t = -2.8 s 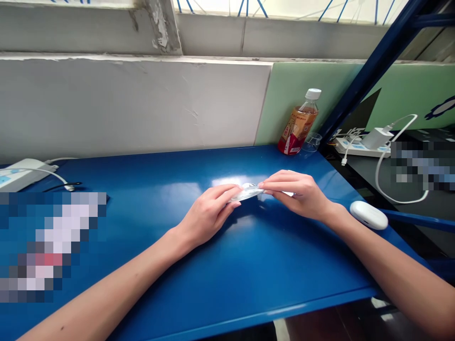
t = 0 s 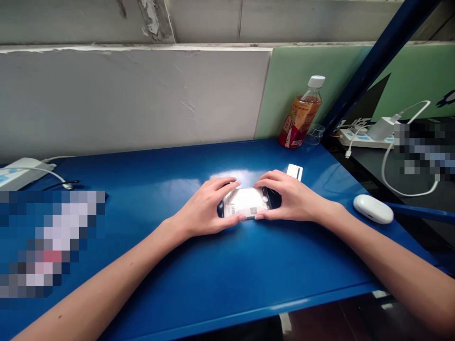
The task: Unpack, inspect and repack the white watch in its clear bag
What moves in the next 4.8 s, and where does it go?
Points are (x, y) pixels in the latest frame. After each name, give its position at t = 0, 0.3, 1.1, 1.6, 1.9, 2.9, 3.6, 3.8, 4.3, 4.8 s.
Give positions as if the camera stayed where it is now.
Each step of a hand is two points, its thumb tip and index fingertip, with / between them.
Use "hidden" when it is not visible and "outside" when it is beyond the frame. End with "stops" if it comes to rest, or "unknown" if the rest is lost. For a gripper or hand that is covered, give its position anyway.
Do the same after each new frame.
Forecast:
clear plastic bag with white label: (247, 203) (245, 204) (245, 204) (244, 200) (245, 199) (244, 197) (245, 194) stops
white wristwatch: hidden hidden hidden hidden hidden hidden (268, 190) (268, 190) (273, 178) (286, 165)
left hand: (243, 217)/(243, 185) (245, 219)/(248, 193) (245, 218)/(247, 193) (244, 215)/(243, 190) (241, 211)/(242, 189) (244, 211)/(240, 188) (243, 207)/(241, 185) stops
right hand: (257, 217)/(254, 191) (260, 206)/(253, 190) (268, 202)/(253, 195) (272, 195)/(264, 192) (269, 193)/(270, 196) (261, 200)/(257, 196) (265, 203)/(258, 188) (261, 202)/(254, 191) (273, 184)/(268, 177) (280, 166)/(278, 164)

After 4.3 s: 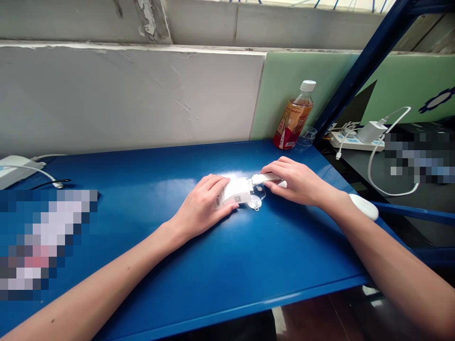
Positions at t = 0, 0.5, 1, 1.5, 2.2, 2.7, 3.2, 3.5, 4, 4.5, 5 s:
clear plastic bag with white label: (239, 191) (240, 193) (240, 195) (224, 191) stops
white wristwatch: (267, 178) (278, 166) (292, 167) (288, 166) (242, 165) (245, 168) (247, 169) (246, 169) (247, 168) (246, 169) (268, 148)
left hand: (238, 206)/(234, 183) (236, 208)/(235, 184) (238, 210)/(235, 184) (251, 211)/(254, 186) (254, 187)/(266, 202) (253, 194)/(267, 209) (257, 196)/(270, 213) (256, 196)/(270, 212) (255, 196)/(269, 212) (258, 195)/(271, 212) (261, 198)/(268, 208)
right hand: (266, 184)/(262, 178) (273, 167)/(272, 165) (303, 141)/(297, 157) (295, 152)/(281, 158) (243, 144)/(227, 160) (245, 154)/(225, 152) (242, 161)/(222, 163) (245, 157)/(222, 161) (251, 147)/(221, 167) (246, 155)/(221, 165) (276, 131)/(245, 132)

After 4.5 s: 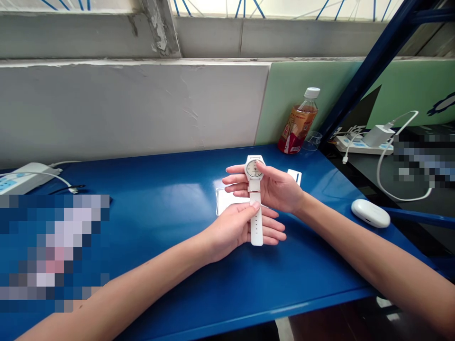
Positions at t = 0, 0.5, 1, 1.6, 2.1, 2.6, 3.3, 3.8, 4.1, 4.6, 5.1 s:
white wristwatch: (254, 174) (275, 154) (257, 179) (253, 187) (259, 188) (258, 186) (256, 184) (255, 186) (256, 186) (254, 180) (255, 182)
left hand: (266, 200)/(279, 217) (269, 203)/(276, 213) (274, 200)/(271, 204) (278, 208)/(280, 217) (271, 200)/(278, 217) (269, 197)/(275, 214) (268, 196)/(272, 210) (265, 198)/(274, 213) (262, 199)/(273, 212) (259, 193)/(268, 201) (239, 190)/(247, 174)
right hand: (253, 161)/(229, 171) (282, 137)/(252, 139) (258, 165)/(230, 168) (263, 160)/(232, 166) (262, 156)/(232, 165) (268, 152)/(233, 166) (274, 143)/(233, 167) unknown

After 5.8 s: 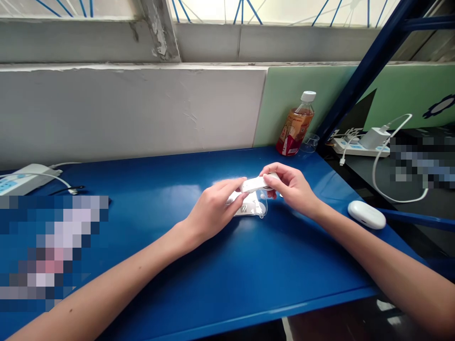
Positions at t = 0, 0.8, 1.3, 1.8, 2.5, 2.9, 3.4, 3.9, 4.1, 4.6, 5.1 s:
white wristwatch: (256, 184) (269, 186) (261, 193) (262, 193) (256, 195) (255, 195) (253, 196) hidden hidden hidden hidden
left hand: (245, 195)/(248, 182) (247, 214)/(242, 192) (248, 212)/(241, 191) (248, 212)/(242, 191) (248, 212)/(241, 192) (248, 212)/(242, 192) (248, 212)/(241, 192) (247, 212)/(241, 186) stops
right hand: (263, 176)/(262, 178) (273, 179)/(270, 181) (260, 187)/(261, 184) (268, 200)/(259, 191) (263, 199)/(256, 197) (263, 195)/(258, 191) (268, 197)/(250, 185) (264, 201)/(246, 179) (268, 186)/(257, 177) (259, 199)/(248, 193) (257, 203)/(245, 198)

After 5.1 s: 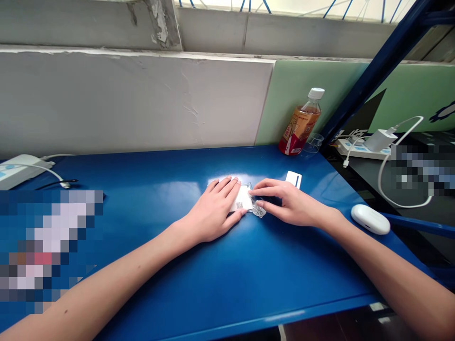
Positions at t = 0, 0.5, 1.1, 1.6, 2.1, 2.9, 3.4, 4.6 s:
right hand: (259, 203)/(246, 198) (262, 201)/(249, 198) (261, 208)/(248, 200) (262, 207)/(249, 198) (259, 208)/(245, 200) (258, 204)/(248, 211) (260, 201)/(247, 203) (260, 198)/(246, 197)

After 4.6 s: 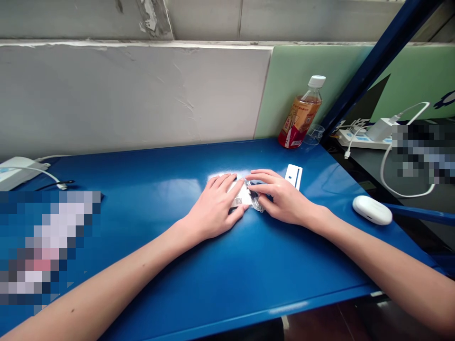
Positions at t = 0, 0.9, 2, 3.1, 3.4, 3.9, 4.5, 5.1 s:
clear plastic bag with white label: (244, 194) (248, 184) (258, 201) (260, 198) (260, 198) (258, 203) (252, 198) (252, 197)
left hand: (249, 206)/(246, 182) (240, 198)/(244, 173) (246, 208)/(252, 193) (233, 197)/(239, 199) (234, 202)/(240, 201) (253, 229)/(250, 181) (250, 221)/(242, 181) (250, 220)/(241, 179)
right hand: (260, 193)/(246, 193) (267, 180)/(256, 178) (258, 178)/(251, 178) (262, 177)/(256, 177) (262, 176)/(256, 177) (260, 180)/(252, 179) (258, 217)/(248, 180) (259, 217)/(246, 179)

